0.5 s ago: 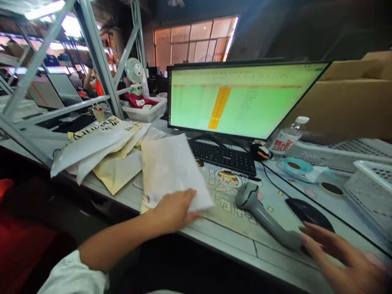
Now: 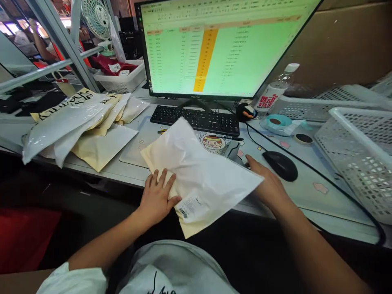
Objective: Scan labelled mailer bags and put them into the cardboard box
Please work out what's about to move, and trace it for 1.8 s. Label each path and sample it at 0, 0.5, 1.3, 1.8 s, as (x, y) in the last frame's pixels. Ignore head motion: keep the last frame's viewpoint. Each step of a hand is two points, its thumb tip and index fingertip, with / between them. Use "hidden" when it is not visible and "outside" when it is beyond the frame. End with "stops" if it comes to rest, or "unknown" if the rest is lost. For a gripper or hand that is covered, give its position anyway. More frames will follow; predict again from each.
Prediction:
white and cream labelled mailer bag: (196, 176) (172, 169) (171, 166) (170, 170)
grey handheld barcode scanner: (238, 157) (255, 163) (279, 223) hidden
left hand: (176, 195)/(173, 176) (203, 207)/(197, 175) (219, 202)/(205, 169) (226, 210)/(209, 171)
right hand: (239, 172)/(246, 156) (250, 167)/(257, 168) (269, 220)/(269, 216) unknown

